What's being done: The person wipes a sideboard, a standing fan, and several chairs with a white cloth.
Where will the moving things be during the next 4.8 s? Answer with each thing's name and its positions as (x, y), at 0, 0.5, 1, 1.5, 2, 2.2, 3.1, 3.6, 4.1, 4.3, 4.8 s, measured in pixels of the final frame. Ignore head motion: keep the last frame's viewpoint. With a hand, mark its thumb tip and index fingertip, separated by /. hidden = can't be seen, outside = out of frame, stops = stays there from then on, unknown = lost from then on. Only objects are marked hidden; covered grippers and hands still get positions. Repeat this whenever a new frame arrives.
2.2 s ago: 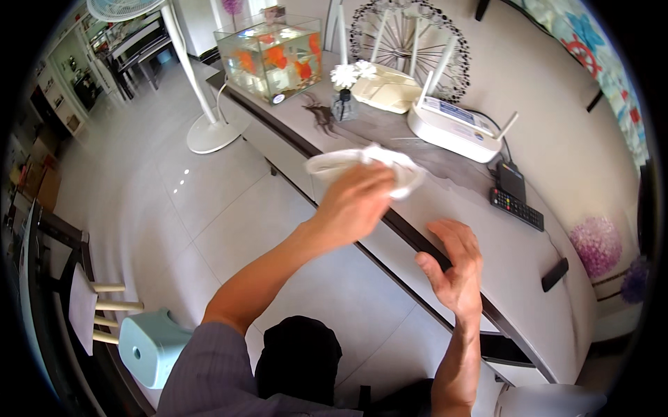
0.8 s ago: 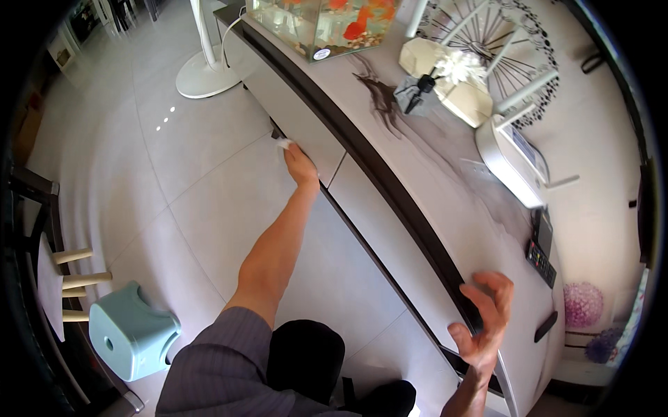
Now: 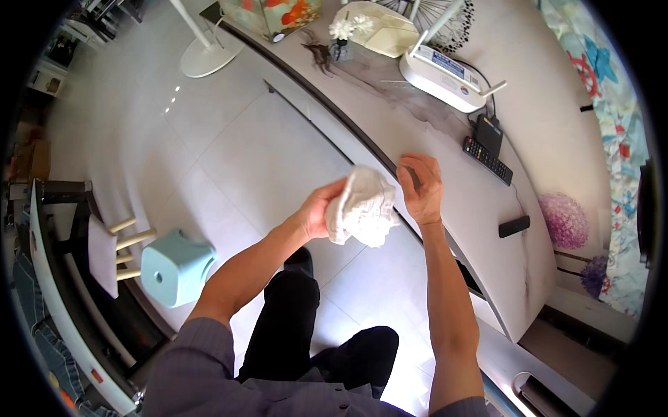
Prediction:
white cloth: (362, 206) (306, 305) (240, 261) (208, 133) (211, 15) (228, 23) (260, 6) (225, 8) (220, 27) (209, 36) (165, 10)
left hand: (344, 178)/(374, 188) (289, 276)/(317, 285) (222, 240)/(244, 244) (192, 115)/(210, 119) (213, 20)/(213, 21) (220, 37)/(224, 24) (259, 15)/(267, 8) (219, 18)/(222, 8) (220, 37)/(222, 29) (200, 32)/(212, 32) (153, 12)/(172, 17)
right hand: (399, 173)/(404, 165) (385, 203)/(401, 160) (381, 223)/(405, 177) (369, 232)/(411, 196) (343, 218)/(374, 200) (248, 197)/(273, 183) (223, 182)/(237, 187) (222, 178)/(234, 182) (224, 177)/(236, 181) (224, 167)/(236, 172) (177, 2)/outside

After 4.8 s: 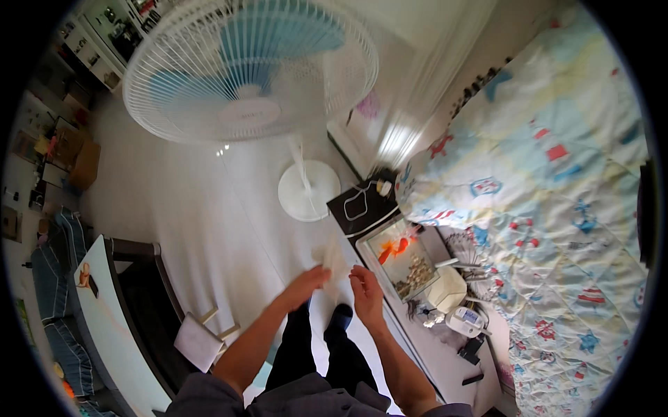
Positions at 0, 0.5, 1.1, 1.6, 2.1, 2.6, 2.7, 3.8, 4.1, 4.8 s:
white cloth: (332, 263) (319, 267) (251, 19) (382, 94) (290, 9) (351, 120) (349, 121) (213, 33) (170, 56) (203, 78)
left hand: (327, 271)/(335, 266) (343, 318)/(340, 285) (193, 72)/(166, 24) (199, 82)/(187, 28) (200, 82)/(186, 28) (198, 87)/(183, 31) (199, 86)/(183, 31) (143, 52)/(169, 38) (141, 55)/(157, 50) (178, 80)/(179, 64)
right hand: (352, 281)/(354, 270) (342, 266)/(322, 260) (217, 41)/(224, 19) (398, 59)/(378, 57) (240, 24)/outside (371, 104)/(368, 99) (364, 104)/(362, 100) (153, 76)/(140, 57) (154, 77)/(142, 59) outside

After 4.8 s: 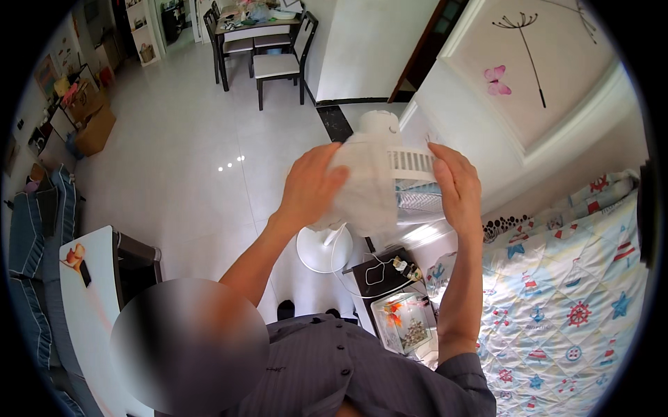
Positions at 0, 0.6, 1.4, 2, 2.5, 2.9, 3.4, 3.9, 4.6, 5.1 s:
white cloth: (362, 186) (339, 189) (304, 222) (338, 234) (405, 240) (355, 237) (235, 219) (226, 204) (219, 157) (268, 117)
left hand: (337, 172)/(334, 150) (404, 166)/(398, 163) (314, 194)/(319, 187) (332, 202)/(328, 197) (435, 232)/(425, 219) (388, 230)/(376, 220) (259, 207)/(251, 201) (224, 203)/(217, 188) (192, 171)/(184, 164) (208, 121)/(207, 116)
right hand: (437, 161)/(433, 149) (440, 167)/(434, 158) (451, 173)/(443, 161) (436, 163)/(433, 153) (430, 159)/(429, 148) (422, 163)/(428, 149) (436, 201)/(447, 174) (200, 198)/(201, 183) (205, 161)/(202, 159) (259, 113)/(262, 115)

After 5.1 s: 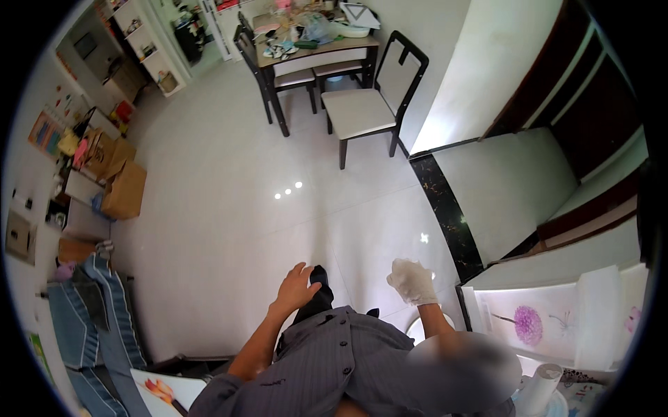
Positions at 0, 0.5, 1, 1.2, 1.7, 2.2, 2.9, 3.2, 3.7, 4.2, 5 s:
white cloth: (412, 281) (410, 239) (404, 144) (403, 120) (343, 137) (361, 125) (345, 108) (364, 107) (334, 132) (335, 116) (365, 133)
left hand: (318, 286)/(310, 268) (313, 213)/(314, 203) (276, 206)/(273, 211) (296, 171)/(292, 173) (338, 118)/(341, 111) (336, 119)/(335, 111) (338, 120)/(336, 112) (339, 120)/(338, 112) (323, 139)/(325, 136) (311, 133)/(312, 132) (340, 134)/(337, 123)
right hand: (398, 275)/(400, 271) (397, 233)/(400, 230) (396, 142)/(394, 142) (397, 116)/(399, 114) (354, 134)/(354, 136) (365, 118)/(367, 120) (347, 110)/(346, 101) (365, 107)/(366, 97) (330, 133)/(328, 129) (324, 117)/(325, 118) (359, 139)/(371, 137)

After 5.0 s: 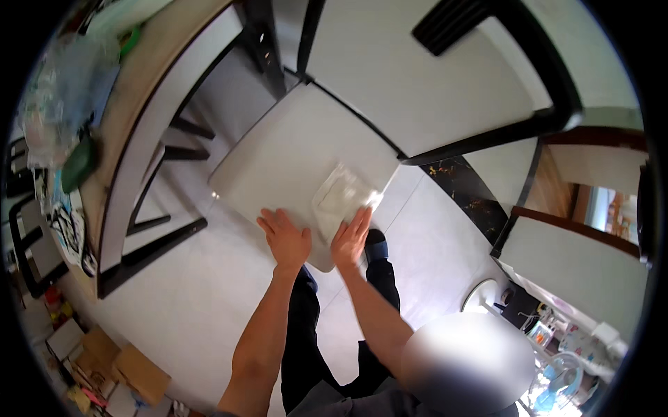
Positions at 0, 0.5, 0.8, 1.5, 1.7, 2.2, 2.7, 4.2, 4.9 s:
white cloth: (344, 201) (352, 248) (558, 116) outside (372, 48) (347, 6) (358, 113) (399, 138) (415, 22)
left hand: (303, 230)/(281, 209) (273, 281)/(271, 281) (236, 281)/(234, 280) (357, 261)/(353, 261) (339, 281)/(341, 280) (359, 323)/(361, 321) (400, 303)/(401, 298) (367, 286)/(369, 283) (351, 292)/(352, 290)
right hand: (343, 222)/(362, 207) (363, 245)/(352, 237) (549, 149)/(555, 128) outside (397, 57)/(378, 31) (365, 18)/(339, 3) (374, 122)/(360, 114) (413, 161)/(408, 154) (461, 38)/(435, 13)

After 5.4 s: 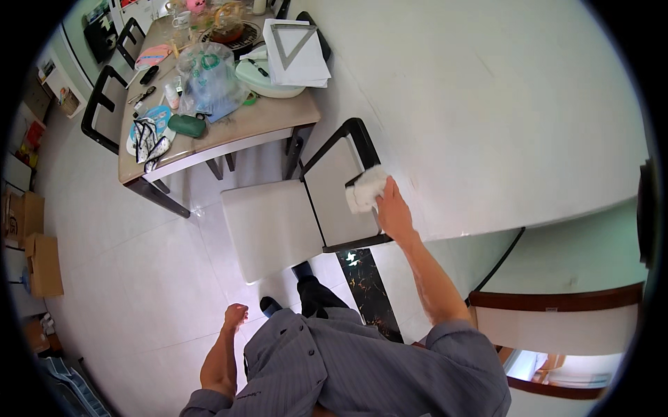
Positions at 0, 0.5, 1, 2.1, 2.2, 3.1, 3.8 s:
white cloth: (367, 189) (326, 141) (320, 223) (381, 206) (373, 206) (337, 260) (264, 213)
left hand: (246, 308)/(247, 311) (265, 298)/(267, 299) (270, 331)/(271, 332) (374, 204)/(371, 178) (377, 207)/(373, 180) (252, 285)/(245, 275) (176, 329)/(176, 331)
right hand: (378, 200)/(390, 179) (335, 134)/(337, 135) (319, 236)/(321, 233) (378, 220)/(365, 217) (371, 220)/(359, 218) (346, 248)/(339, 245) (264, 208)/(263, 204)

